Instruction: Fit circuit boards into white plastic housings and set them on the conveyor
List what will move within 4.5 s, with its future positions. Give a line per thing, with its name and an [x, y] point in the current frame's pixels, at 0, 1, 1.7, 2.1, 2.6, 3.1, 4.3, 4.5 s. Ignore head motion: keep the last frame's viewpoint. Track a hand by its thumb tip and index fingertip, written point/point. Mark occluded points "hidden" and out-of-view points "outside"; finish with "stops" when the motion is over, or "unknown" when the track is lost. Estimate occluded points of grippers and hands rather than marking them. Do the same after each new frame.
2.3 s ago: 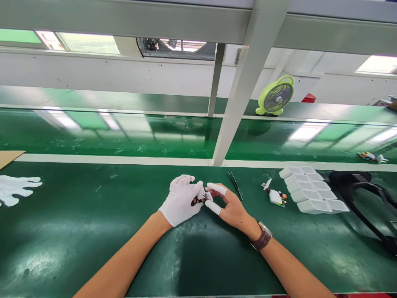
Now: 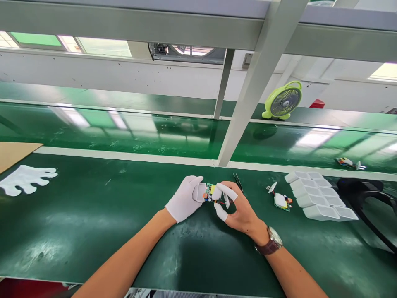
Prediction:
circuit board with plug cap: [214, 193] [210, 195] [211, 195] [211, 195] [212, 197] [211, 197] [211, 200] [208, 199]
white plastic housing: [200, 192] [200, 195] [201, 195] [201, 195] [202, 197] [201, 197] [205, 198] [211, 196]
left hand: [200, 197]/[203, 178] [202, 200]/[207, 181] [202, 198]/[207, 183] [203, 198]/[208, 183] [205, 200]/[209, 185] [205, 200]/[209, 184] [208, 201]/[212, 184] [208, 200]/[213, 187]
right hand: [220, 204]/[216, 186] [218, 206]/[213, 188] [218, 205]/[214, 187] [219, 207]/[214, 188] [221, 209]/[216, 192] [220, 209]/[215, 193] [213, 210]/[210, 188] [212, 208]/[212, 184]

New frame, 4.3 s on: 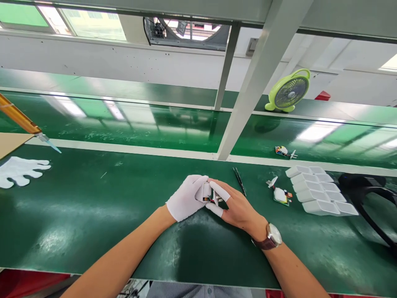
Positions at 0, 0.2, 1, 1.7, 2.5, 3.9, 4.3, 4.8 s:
circuit board with plug cap: [209, 195] [206, 193] [199, 189] [192, 186] [195, 187] [196, 186] [192, 189] [190, 188]
white plastic housing: [203, 193] [209, 190] [202, 186] [199, 192] [200, 193] [201, 192] [197, 197] [195, 194]
circuit board with plug cap: [283, 151] [283, 151] [283, 151] [283, 151] [283, 151] [283, 151] [283, 151] [206, 141]
left hand: [206, 195]/[211, 178] [206, 193]/[211, 181] [202, 188]/[204, 182] [199, 189]/[196, 187] [199, 194]/[199, 186] [199, 193]/[202, 184] [198, 156]/[199, 146] [203, 146]/[202, 143]
right hand: [211, 204]/[208, 182] [210, 202]/[211, 178] [211, 197]/[207, 182] [208, 199]/[200, 190] [207, 198]/[198, 188] [205, 200]/[196, 191] [202, 202]/[196, 187] [201, 203]/[196, 192]

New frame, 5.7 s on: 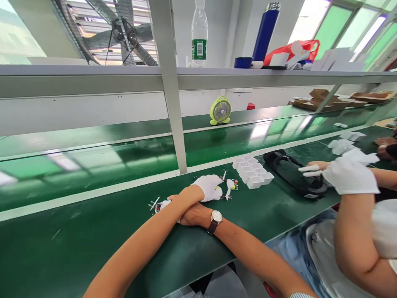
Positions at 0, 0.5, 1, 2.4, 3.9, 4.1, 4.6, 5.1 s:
circuit board with plug cap: [158, 206] [145, 199] hidden [142, 190] hidden [114, 167] [100, 173] [100, 173]
white plastic housing: [164, 206] [152, 202] [148, 198] [147, 195] hidden [119, 169] [107, 176] [107, 176]
left hand: [219, 197]/[222, 186] [165, 211]/[163, 190] [167, 209]/[170, 200] [167, 205]/[166, 199] unknown
right hand: [173, 215]/[166, 208] [171, 214]/[163, 208] [176, 212]/[163, 206] [177, 202]/[173, 193] [171, 216]/[161, 210] [172, 215]/[163, 210] [172, 213]/[163, 210] [220, 189]/[216, 181]

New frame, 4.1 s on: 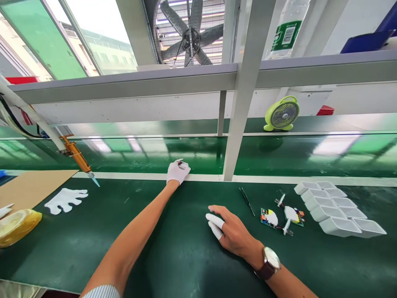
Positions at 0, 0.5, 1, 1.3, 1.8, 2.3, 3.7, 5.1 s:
circuit board with plug cap: [180, 163] [169, 167] stops
white plastic housing: [183, 166] [173, 171] stops
circuit board with plug cap: [270, 219] [270, 219] [270, 219] [270, 219] [270, 219] [269, 217] [221, 207] [211, 213]
white plastic housing: [340, 227] [340, 227] [340, 227] [339, 229] [251, 228] [206, 201] [200, 206] [204, 212]
left hand: [189, 169]/[185, 166] [181, 172]/[176, 170] [195, 189]/[192, 184] [200, 193]/[198, 189] [243, 246]/[241, 211] [213, 209]/[208, 194] [204, 207]/[204, 195] [207, 212]/[209, 199]
right hand: [214, 224]/[207, 215] [215, 222]/[207, 215] [281, 217]/[275, 204] [343, 236]/[335, 228] [260, 246]/[244, 229] [277, 226]/[269, 213] [225, 215]/[221, 198] [220, 225]/[216, 208]

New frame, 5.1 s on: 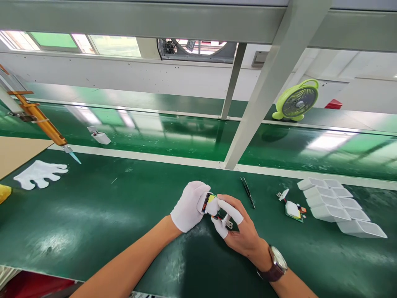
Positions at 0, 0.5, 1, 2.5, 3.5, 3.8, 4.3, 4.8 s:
circuit board with plug cap: [212, 205] [212, 206] [212, 206] [202, 195] [205, 198] [205, 198] [207, 197] [204, 198]
left hand: [205, 202]/[210, 189] [205, 202]/[210, 189] [207, 202]/[211, 189] [203, 197]/[207, 186] [207, 205]/[211, 194] [208, 201]/[211, 193] [207, 200]/[211, 191] [205, 211]/[211, 194]
right hand: [220, 218]/[219, 202] [220, 218]/[218, 202] [220, 218]/[217, 202] [215, 210]/[206, 200] [216, 209]/[206, 198] [214, 209]/[205, 197] stops

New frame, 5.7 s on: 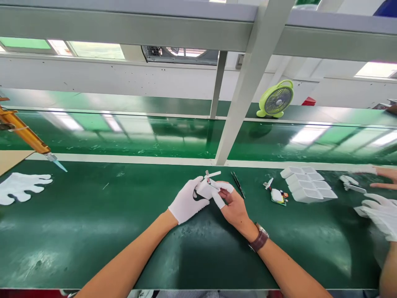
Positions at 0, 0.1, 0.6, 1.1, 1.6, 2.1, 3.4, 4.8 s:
circuit board with plug cap: [209, 180] [210, 176] [192, 186] [195, 185] [203, 189] [207, 186] hidden [148, 142]
white plastic housing: [205, 189] [207, 190] [199, 197] [201, 195] [205, 192] [209, 191] hidden [154, 146]
white plastic housing: [306, 195] [306, 195] [306, 195] [306, 195] [306, 195] [306, 195] [306, 195] [277, 196]
left hand: [207, 201]/[203, 180] [209, 202]/[204, 178] [210, 205]/[206, 181] [209, 204]/[207, 180] [203, 196]/[205, 186] [204, 200]/[206, 192] unknown
right hand: [215, 194]/[212, 186] [216, 191]/[214, 185] [212, 191]/[206, 189] [212, 190]/[207, 190] [213, 199]/[207, 190] [212, 200]/[205, 187] [207, 210]/[197, 204] [280, 210]/[268, 196]

